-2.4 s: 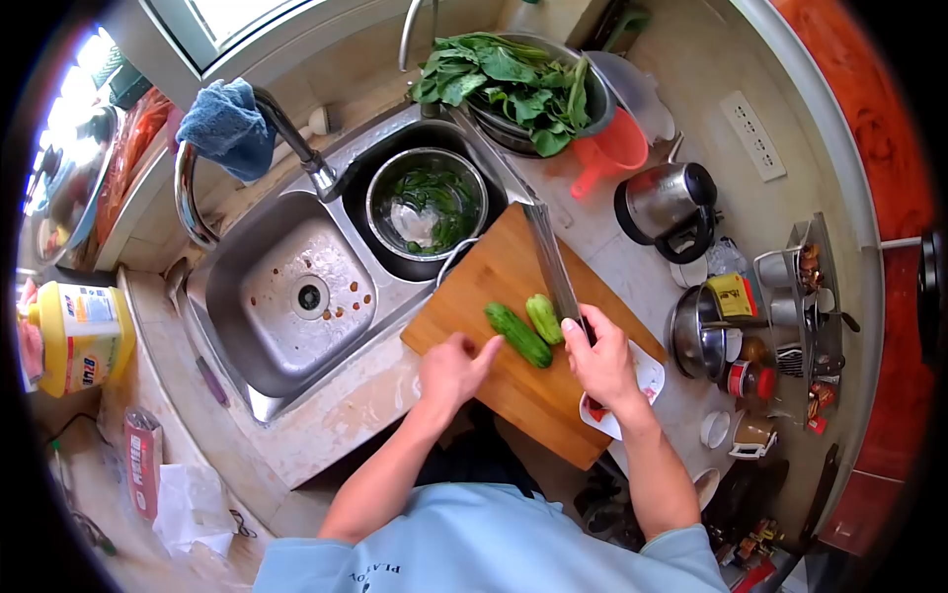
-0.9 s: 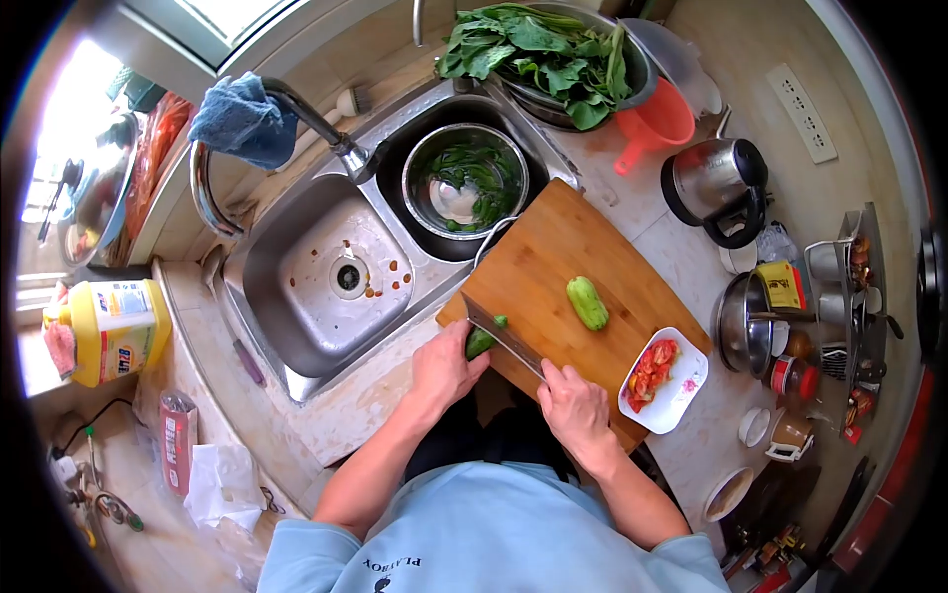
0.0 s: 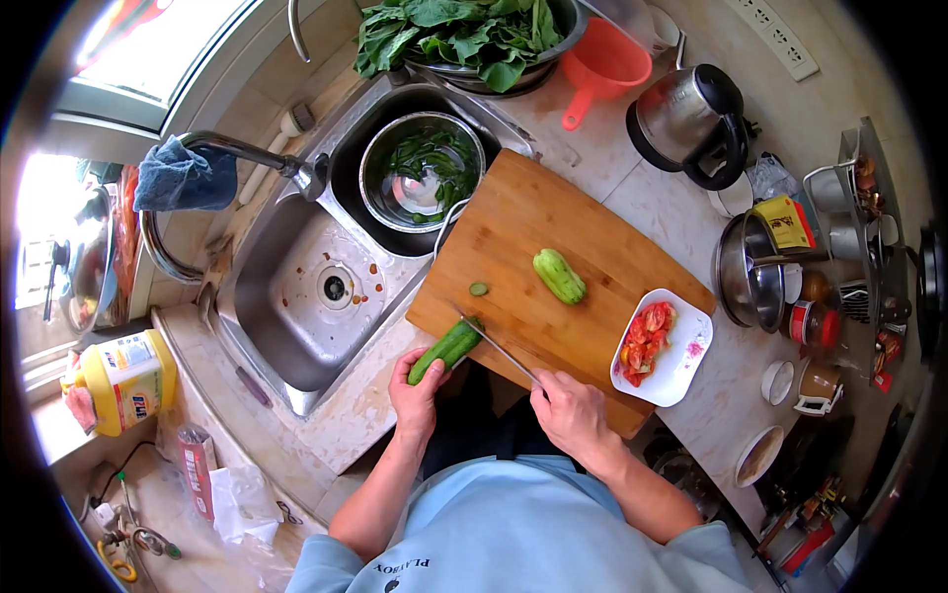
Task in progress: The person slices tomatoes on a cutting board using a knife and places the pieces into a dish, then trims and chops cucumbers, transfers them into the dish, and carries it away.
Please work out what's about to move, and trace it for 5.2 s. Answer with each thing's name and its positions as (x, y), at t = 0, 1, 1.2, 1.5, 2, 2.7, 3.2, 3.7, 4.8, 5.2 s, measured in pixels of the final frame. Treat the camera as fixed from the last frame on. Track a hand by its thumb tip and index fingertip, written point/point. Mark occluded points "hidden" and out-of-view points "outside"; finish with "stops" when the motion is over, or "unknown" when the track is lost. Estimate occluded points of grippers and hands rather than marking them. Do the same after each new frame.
steel cleaver with dark handle: (504, 351) (551, 365) (571, 369) (618, 354) (639, 350) (495, 361) (499, 350) (497, 361) (557, 374) (565, 358)
long dark green cucumber: (446, 350) (500, 226) stops
short pale green cucumber: (558, 276) (558, 276) (558, 276) (558, 276) (563, 304) (443, 334) (440, 332) (437, 340) (545, 280) (559, 269)
small round cucumber end pieces: (478, 289) (478, 289) (478, 289) (478, 289) (478, 289) (478, 289) (478, 289) (478, 289) (478, 289) (493, 316)
left hand: (438, 362)/(426, 350) (494, 242)/(476, 218) (496, 252)/(485, 219) (500, 231)/(485, 220) (567, 313)/(563, 289) (447, 348)/(435, 318) (442, 349)/(430, 314) (447, 348)/(426, 332) (540, 300)/(542, 270) (500, 315)/(492, 282)
right hand: (534, 387)/(536, 375) (571, 418)/(584, 394) (576, 426)/(591, 403) (611, 419)/(620, 399) (628, 418)/(631, 403) (535, 404)/(536, 385) (532, 392)/(537, 387) (531, 405)/(531, 388) (570, 431)/(583, 403) (570, 417)/(585, 389)

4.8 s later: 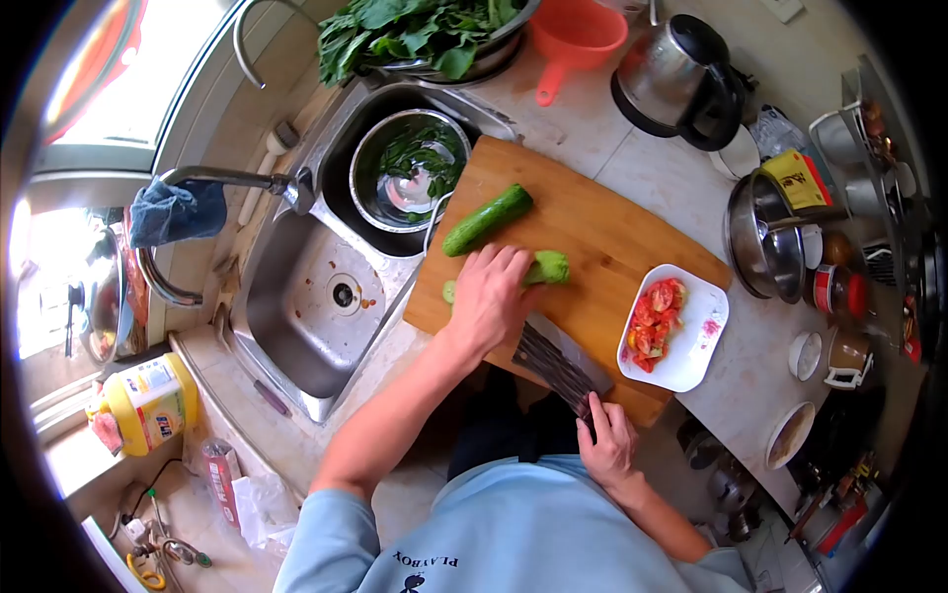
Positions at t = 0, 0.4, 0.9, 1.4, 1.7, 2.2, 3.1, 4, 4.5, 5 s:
steel cleaver with dark handle: (561, 365) (570, 347) (566, 346) (566, 346) (566, 346) (566, 346) (569, 351) (558, 364) (556, 337) (543, 362)
short pale green cucumber: (538, 267) (552, 254) (552, 254) (552, 254) (552, 254) (552, 254) (527, 253) (533, 326) (525, 336) (530, 327)
small round cucumber end pieces: (450, 292) (482, 310) (471, 340) (653, 483) (721, 524) hidden hidden hidden hidden hidden
left hand: (532, 288)/(529, 257) (494, 308)/(480, 275) (494, 325)/(486, 319) (618, 489)/(636, 471) (663, 481)/(671, 472) (641, 499)/(650, 490) (538, 254)/(531, 224) (524, 360)/(537, 346) (507, 369)/(521, 354) (504, 363)/(518, 350)
right hand: (580, 424)/(591, 394) (581, 408)/(593, 378) (566, 411)/(583, 386) (664, 459)/(651, 465) (726, 517)/(725, 514) (688, 481)/(683, 477) (585, 419)/(594, 381) (589, 420)/(598, 405) (584, 382)/(593, 379) (584, 404)/(593, 398)

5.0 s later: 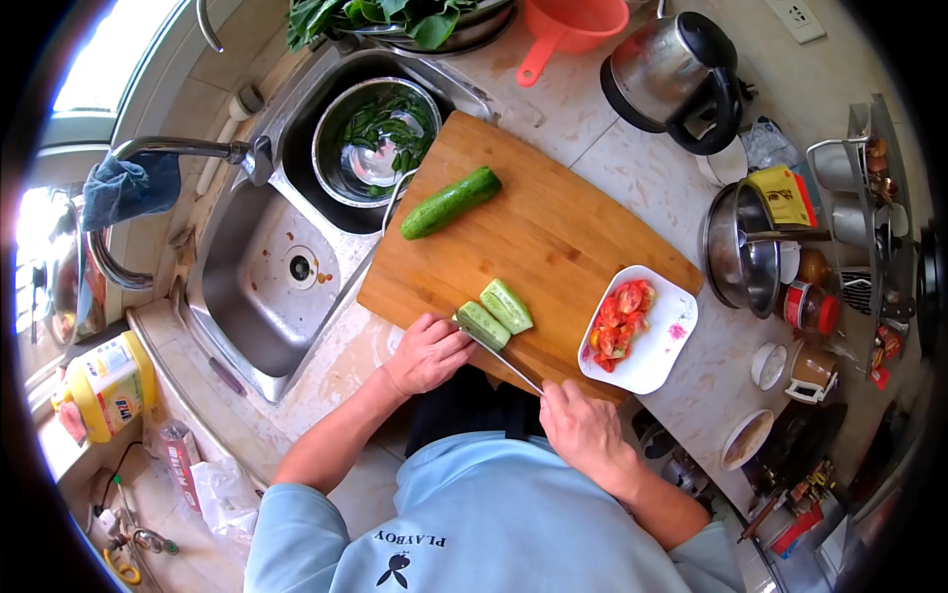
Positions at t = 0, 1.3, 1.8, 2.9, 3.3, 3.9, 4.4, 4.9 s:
steel cleaver with dark handle: (501, 357) (533, 332) (519, 325) (510, 336) (524, 351) (592, 375) (558, 325) (559, 328)
short pale green cucumber: (489, 319) (509, 313) (507, 310) (511, 318) (525, 312) (524, 307) (522, 323) (510, 310)
left hand: (461, 354)/(476, 343) (489, 333)/(499, 319) (492, 330)/(502, 316) (460, 287)/(452, 273) (511, 313)/(516, 304) (501, 343)/(548, 307) (499, 365)/(527, 310) (505, 343)/(506, 292)
right hand: (542, 404)/(551, 397) (557, 392)/(565, 379) (549, 381)/(556, 364) (547, 387)/(556, 364) (555, 394)/(563, 370) (590, 443)/(599, 418) (547, 397)/(563, 365) (551, 398)/(562, 366)

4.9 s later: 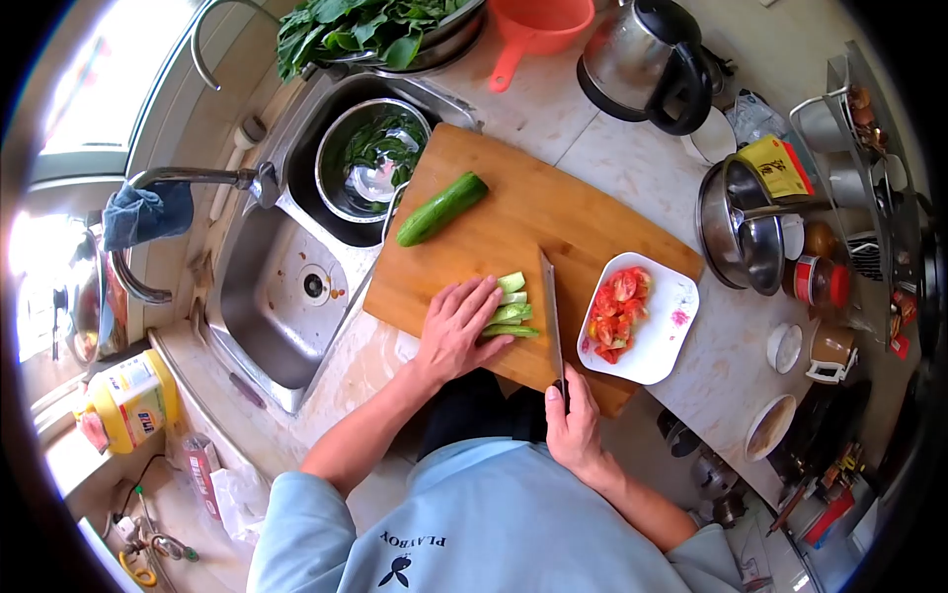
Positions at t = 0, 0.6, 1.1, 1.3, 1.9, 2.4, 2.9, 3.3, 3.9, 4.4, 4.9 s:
steel cleaver with dark handle: (552, 320) (519, 320) (522, 315) (514, 322) (496, 324) (514, 333) (506, 374) (559, 330) (530, 333) (546, 345) (681, 374)
short pale green cucumber: (505, 307) (496, 304) (498, 304) (498, 304) (499, 301) (499, 302) (506, 305) (512, 310) (512, 307) (525, 304) (668, 320)
left hand: (504, 340)/(500, 289) (490, 339)/(492, 309) (493, 339)/(489, 308) (482, 340)/(478, 314) (484, 338)/(480, 319) (470, 317)/(460, 293) (508, 304)/(512, 291) (517, 337)/(530, 288) (532, 317)/(517, 276) (545, 311)/(544, 284) (677, 344)/(687, 318)
right hand: (550, 390)/(559, 358) (534, 396)/(541, 365) (536, 381)/(542, 352) (532, 398)/(538, 365) (510, 391)/(519, 359) (534, 401)/(543, 367) (543, 439)/(549, 408) (560, 397)/(571, 379) (551, 379)/(543, 393) (559, 392)/(560, 407) (664, 427)/(655, 425)

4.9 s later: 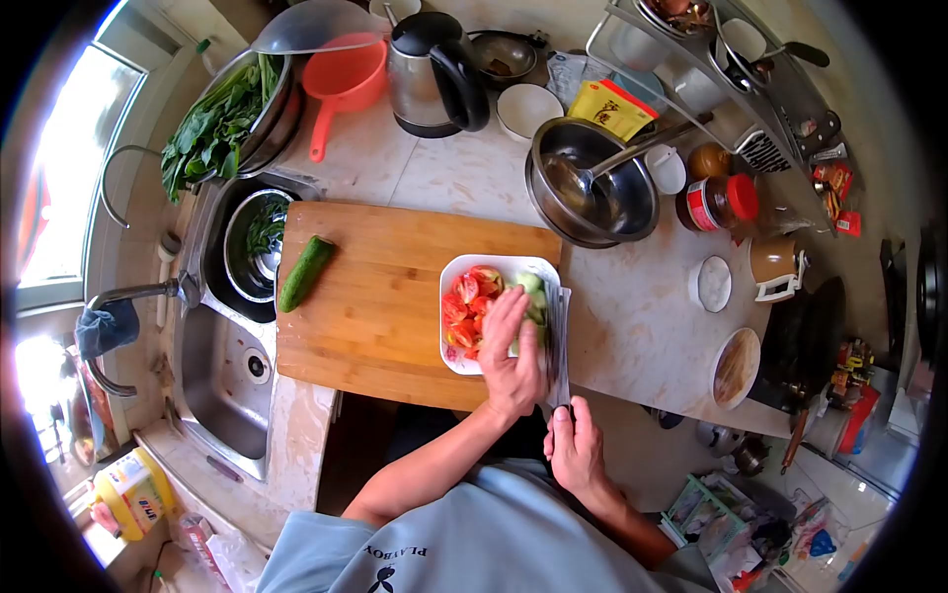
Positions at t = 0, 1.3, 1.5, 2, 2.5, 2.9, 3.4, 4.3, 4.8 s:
steel cleaver with dark handle: (560, 351) (455, 310) (435, 295) (384, 311) (337, 335) (343, 322) (345, 358) stops
long dark green cucumber: (305, 273) (312, 286) (304, 272) (343, 325) (334, 328) (336, 330) stops
left hand: (529, 324)/(526, 295) (319, 309)/(320, 276) (310, 287)/(296, 248) (333, 357)/(338, 337) (332, 357)/(333, 337) (335, 366)/(332, 341) (329, 365)/(327, 352) stops
right hand: (556, 409)/(553, 410) (480, 401)/(486, 402) (450, 382)/(461, 383) (417, 376)/(426, 351) (368, 381)/(375, 364) (374, 359)/(384, 347) (370, 388)/(377, 375) (364, 379)/(372, 371) (374, 382)/(383, 379)

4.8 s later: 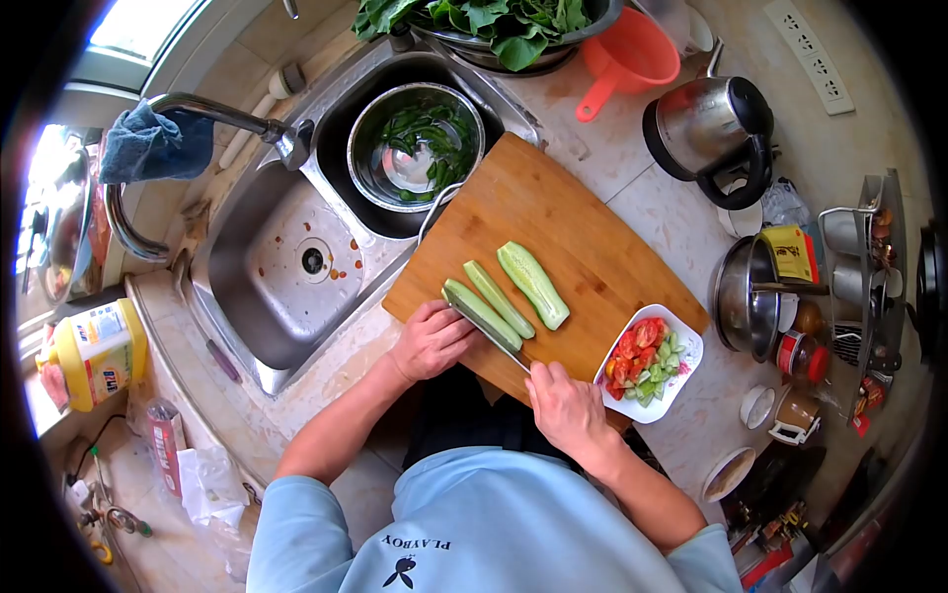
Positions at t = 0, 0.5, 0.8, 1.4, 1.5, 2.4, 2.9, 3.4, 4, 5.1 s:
steel cleaver with dark handle: (493, 337) (505, 341) (510, 337) (567, 306) (556, 309) (545, 312) (592, 329) (623, 366) (580, 329) (547, 331)
long dark green cucumber: (496, 307) (503, 310) (503, 308) (528, 294) (526, 294) (530, 289) (541, 289) (537, 309) (528, 308) (512, 304)
left hand: (466, 342)/(479, 329) (471, 341)/(480, 332) (476, 341)/(494, 328) (512, 316)/(531, 298) (512, 315)/(531, 294) (508, 313)/(525, 295) (523, 306)/(540, 293) (499, 353)/(569, 297) (531, 345)/(531, 281) (499, 339)/(494, 280)
right hand: (527, 381)/(540, 383) (535, 397)/(547, 385) (537, 398)/(550, 389) (577, 365)/(591, 357) (576, 363)/(589, 357) (568, 365)/(583, 366) (596, 395)/(609, 391) (614, 432)/(620, 422) (571, 400)/(586, 373) (547, 399)/(561, 389)

